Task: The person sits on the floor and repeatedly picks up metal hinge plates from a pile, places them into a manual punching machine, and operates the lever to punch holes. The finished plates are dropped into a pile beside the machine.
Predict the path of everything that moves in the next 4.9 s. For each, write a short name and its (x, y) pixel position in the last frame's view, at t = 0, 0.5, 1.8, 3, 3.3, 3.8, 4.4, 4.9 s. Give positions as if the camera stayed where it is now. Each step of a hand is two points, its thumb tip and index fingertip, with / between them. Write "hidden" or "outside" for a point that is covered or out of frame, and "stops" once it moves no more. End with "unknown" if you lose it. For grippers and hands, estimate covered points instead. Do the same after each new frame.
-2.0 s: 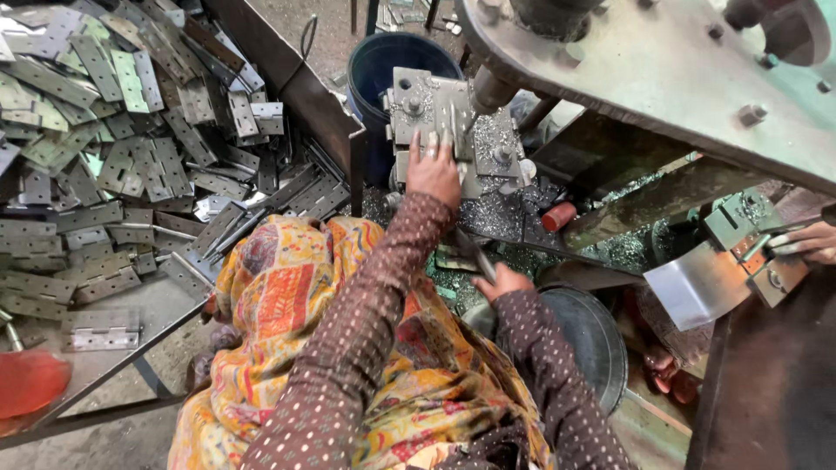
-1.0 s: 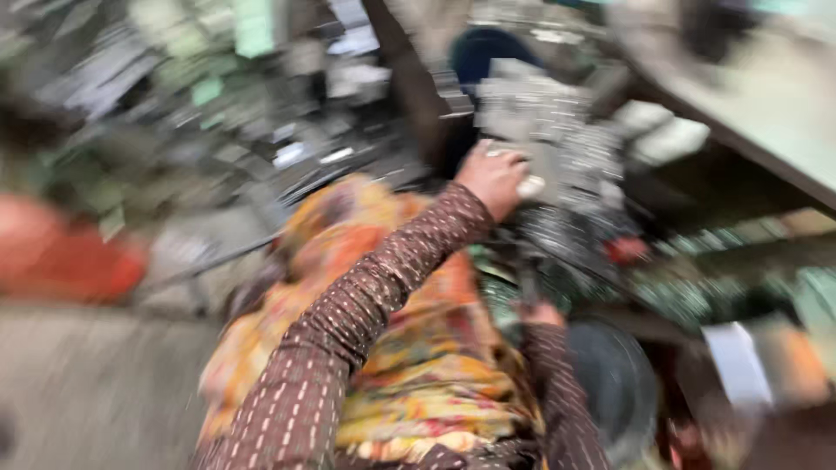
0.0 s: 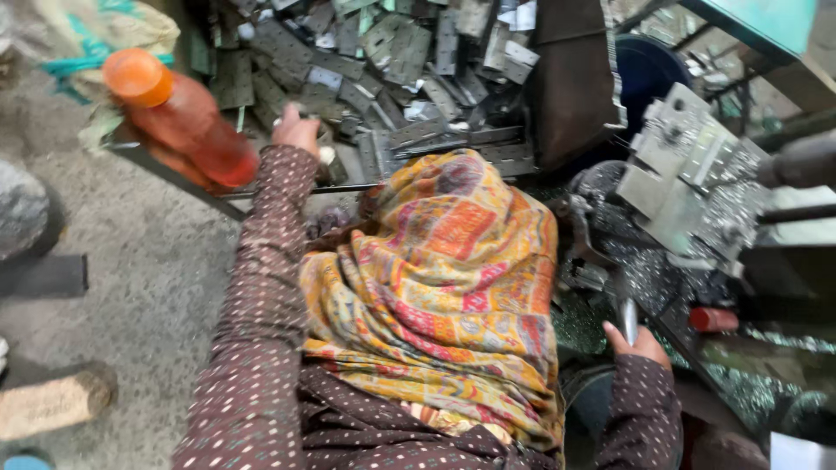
steel machine lever handle: (626, 300) (611, 297) (605, 290) (585, 300) (609, 299) (628, 297) (625, 296) (624, 303)
steel butt hinge: (303, 131) (598, 132) (722, 183) (725, 153) (726, 156) (712, 265) (666, 180) (675, 212)
left hand: (316, 149)/(314, 126) (534, 156)/(554, 149) (661, 214)/(654, 205) (676, 188)/(659, 188) (669, 205)/(657, 196) (673, 261)/(682, 252) (668, 214)/(694, 191) (659, 236)/(657, 211)
right hand: (606, 326)/(629, 337) (594, 317)/(613, 331) (582, 315)/(599, 325) (578, 316)/(590, 325) (594, 315)/(604, 328) (616, 305)/(635, 312) (611, 308)/(629, 320) (608, 310)/(627, 323)

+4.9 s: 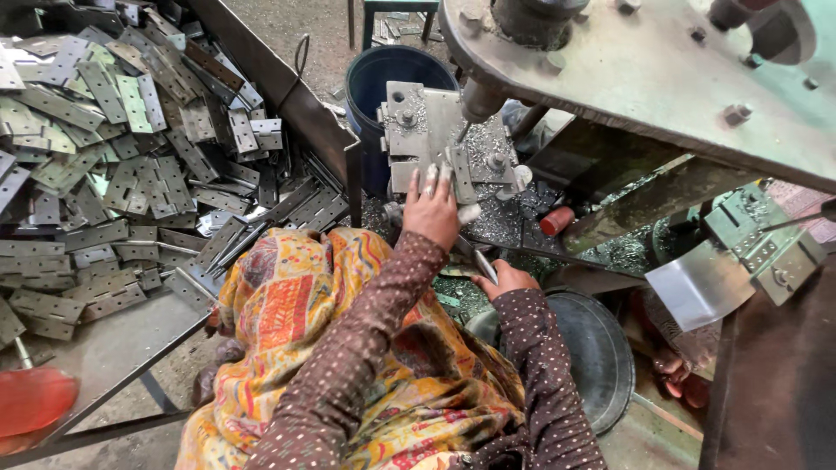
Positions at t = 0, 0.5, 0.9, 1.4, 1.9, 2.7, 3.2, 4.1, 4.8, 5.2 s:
steel machine lever handle: (479, 261) (464, 277) (477, 259) (480, 257) (482, 261) (492, 252) (491, 251) (477, 264) (464, 276) (464, 273)
steel butt hinge: (448, 176) (446, 158) (449, 145) (447, 132) (446, 122) (438, 110) stops
steel butt hinge: (104, 294) (104, 294) (104, 294) (104, 294) (104, 294) (104, 294) (115, 295) (442, 174) (443, 155) (442, 144)
left hand: (452, 200)/(441, 182) (446, 180)/(441, 164) (456, 174)/(440, 173) (450, 171)/(440, 168) (448, 175)/(441, 176) (179, 244)/(163, 239) (96, 302)/(99, 283) (456, 207)/(429, 179) (443, 185)/(437, 171) (447, 175)/(437, 177)
right hand: (471, 276)/(495, 273) (462, 295)/(478, 294) (473, 288)/(493, 286) (477, 284)/(495, 284) (473, 285)/(496, 281) (493, 281)/(519, 280) (495, 284)/(521, 279) (470, 289)/(497, 284) (463, 294)/(479, 292) (463, 295)/(481, 289)

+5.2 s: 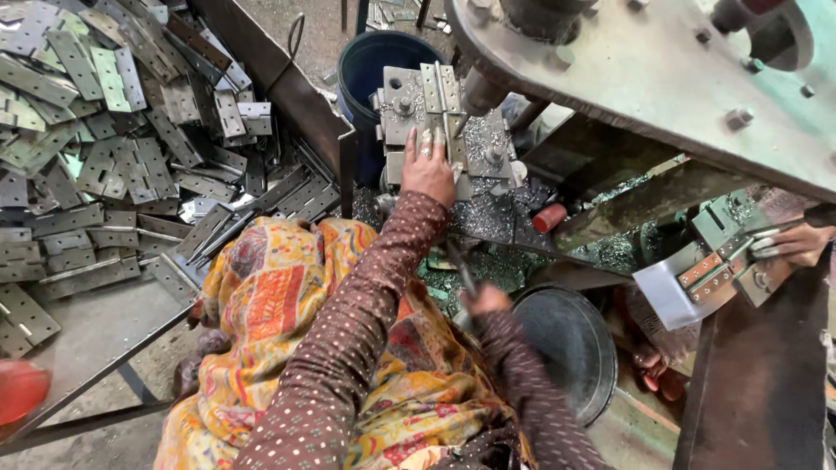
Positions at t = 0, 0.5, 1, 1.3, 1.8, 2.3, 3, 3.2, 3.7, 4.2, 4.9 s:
steel butt hinge: (445, 138) (446, 122) (447, 109) (446, 112) (463, 199) (437, 160) (450, 147) (450, 149) (452, 149) (451, 133) (452, 123)
left hand: (449, 170)/(438, 171) (447, 158)/(438, 164) (445, 157)/(439, 163) (449, 155)/(439, 163) (470, 216)/(465, 203) (432, 176)/(432, 151) (454, 169)/(441, 145) (453, 180)/(443, 164) (452, 179)/(442, 161) (450, 166)/(441, 163) (451, 168)/(445, 171)
right hand: (460, 291)/(479, 286) (465, 289)/(482, 290) (468, 288)/(483, 284) (465, 290)/(484, 288) (470, 278)/(493, 275) (468, 279)/(493, 279) (462, 285)/(480, 285) (459, 290)/(477, 283) (457, 295)/(474, 288) (460, 291)/(476, 286) (471, 290)/(490, 283)

